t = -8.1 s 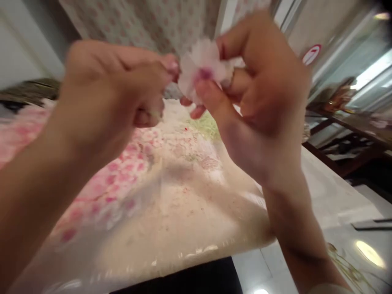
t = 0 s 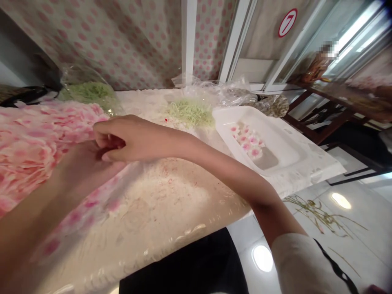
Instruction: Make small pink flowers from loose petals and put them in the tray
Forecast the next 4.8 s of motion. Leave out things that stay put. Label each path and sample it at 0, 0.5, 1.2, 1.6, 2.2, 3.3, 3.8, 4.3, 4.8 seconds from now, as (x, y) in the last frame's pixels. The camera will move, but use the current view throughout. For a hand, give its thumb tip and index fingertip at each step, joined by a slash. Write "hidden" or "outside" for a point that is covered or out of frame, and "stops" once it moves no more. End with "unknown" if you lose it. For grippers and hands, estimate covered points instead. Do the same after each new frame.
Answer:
right hand: (109, 150)/(110, 151) (134, 119)/(106, 118) (126, 120)/(131, 126) (119, 137)/(100, 134) (150, 169)/(140, 169) (172, 160)/(165, 165) (172, 162)/(166, 167) (175, 161)/(161, 164) (171, 160)/(160, 160)

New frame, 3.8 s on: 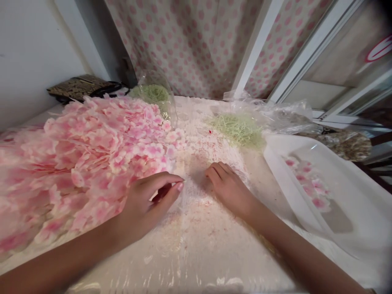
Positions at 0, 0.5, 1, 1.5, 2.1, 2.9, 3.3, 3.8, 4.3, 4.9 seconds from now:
pale pink petal piece: hidden hidden hidden (201, 153) (207, 178) (214, 182) (210, 184) (216, 186) (203, 204) (213, 194)
pale pink petal piece: hidden hidden hidden hidden hidden hidden hidden (197, 173) (199, 200) (211, 194)
left hand: (179, 184)/(182, 187) (170, 171)/(172, 176) (171, 131)/(174, 131) (199, 149)/(195, 155) (210, 178)/(210, 182) (175, 139)/(175, 133) (180, 130)/(177, 127) (191, 166)/(193, 173) (195, 200)/(201, 206) (139, 180)/(148, 176)
right hand: (216, 178)/(207, 182) (220, 180)/(206, 178) (218, 178)/(207, 174) (217, 176)/(215, 179) (212, 181)/(212, 182) (216, 180)/(215, 182) (215, 183)/(210, 185) (214, 187)/(216, 186) (204, 205)/(205, 206) (211, 193)/(210, 192)

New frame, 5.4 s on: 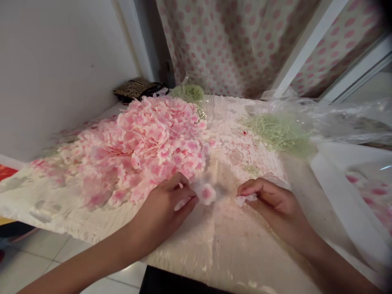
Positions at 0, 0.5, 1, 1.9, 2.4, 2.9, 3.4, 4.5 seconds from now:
pale pink petal piece: (246, 199) (255, 225) (250, 212) (251, 212) (250, 210) (253, 183) hidden hidden
pale pink petal piece: (244, 199) (255, 225) (250, 212) (251, 212) (250, 210) (253, 183) hidden hidden
pink-centred petal piece: (207, 194) (224, 201) (241, 208) (250, 211) (248, 210) (253, 183) hidden hidden
left hand: (195, 197)/(196, 204) (229, 179)/(220, 196) (234, 200)/(234, 204) (239, 206)/(239, 215) (238, 207)/(237, 215) (225, 188)/(236, 186) (237, 205)/(234, 214) (210, 136)/(210, 137)
right hand: (246, 197)/(245, 199) (251, 220)/(249, 229) (251, 209)/(250, 214) (249, 208)/(251, 212) (245, 205)/(249, 207) (251, 183)/(256, 187) (272, 165)/(272, 162) (237, 254)/(227, 246)

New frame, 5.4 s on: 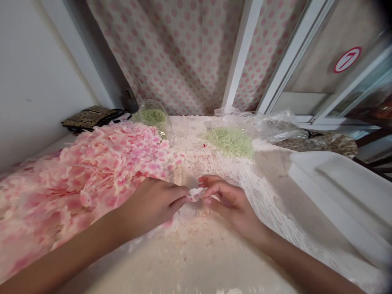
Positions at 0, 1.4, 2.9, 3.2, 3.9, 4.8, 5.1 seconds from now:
pink and white petal layers: (197, 194) (186, 213) (194, 218) (200, 212) (199, 230) (198, 229) (202, 231)
left hand: (182, 195)/(177, 202) (180, 227)/(187, 226) (189, 221)/(187, 231) (190, 218)/(195, 213) (187, 222)/(191, 230) (187, 224)/(189, 230) (183, 212)/(184, 220)
right hand: (205, 201)/(205, 201) (187, 249)/(197, 239) (201, 220)/(195, 217) (204, 213)/(199, 215) (203, 231)/(195, 236) (206, 230)/(196, 237) (211, 228)/(193, 233)

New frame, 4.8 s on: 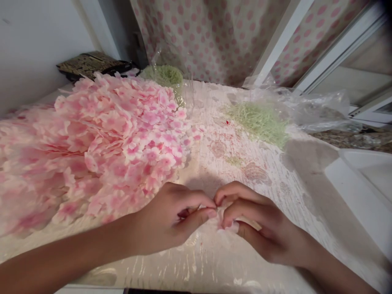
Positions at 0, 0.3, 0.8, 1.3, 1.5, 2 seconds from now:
pink and white petal layers: (225, 219) (232, 223) (225, 220) (226, 221) (226, 220) (227, 226)
left hand: (212, 211)/(212, 217) (209, 198)/(207, 205) (207, 198)/(206, 204) (214, 220)/(216, 224) (213, 222)/(214, 229) (213, 225)/(219, 230)

